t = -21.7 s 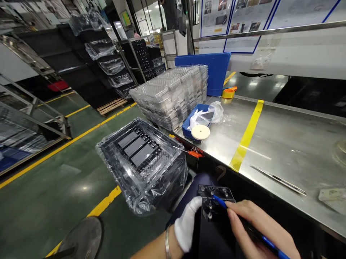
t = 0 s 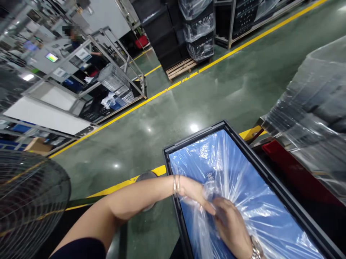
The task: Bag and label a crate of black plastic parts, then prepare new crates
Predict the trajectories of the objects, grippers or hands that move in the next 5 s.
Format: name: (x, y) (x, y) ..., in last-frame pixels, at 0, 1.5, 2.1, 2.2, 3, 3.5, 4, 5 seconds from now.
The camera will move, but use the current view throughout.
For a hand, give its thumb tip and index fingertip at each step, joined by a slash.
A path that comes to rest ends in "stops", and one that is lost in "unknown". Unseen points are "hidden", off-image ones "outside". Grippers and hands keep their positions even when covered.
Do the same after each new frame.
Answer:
clear plastic liner bag: (224, 194) (217, 200) (221, 194) (221, 195) (217, 193) (218, 194) (217, 195) (235, 217)
right hand: (219, 211)/(212, 204) (223, 223)/(217, 221) unknown

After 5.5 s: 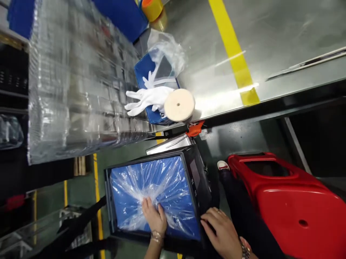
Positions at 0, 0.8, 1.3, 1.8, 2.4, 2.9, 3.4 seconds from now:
clear plastic liner bag: (151, 196) (139, 209) (135, 202) (141, 208) stops
round cream tape roll: (180, 105) (180, 105) (175, 105) (163, 102) (156, 76) stops
left hand: (159, 204)/(149, 197) (139, 243)/(130, 225) (134, 229)/(131, 221) (138, 228)/(136, 219) (148, 226)/(139, 217) (149, 247)/(144, 225) outside/(125, 255)
right hand: (203, 222)/(201, 221) (170, 249)/(187, 246) (127, 79)/(147, 89) (118, 75)/(141, 82) (141, 104)/(147, 102) unknown

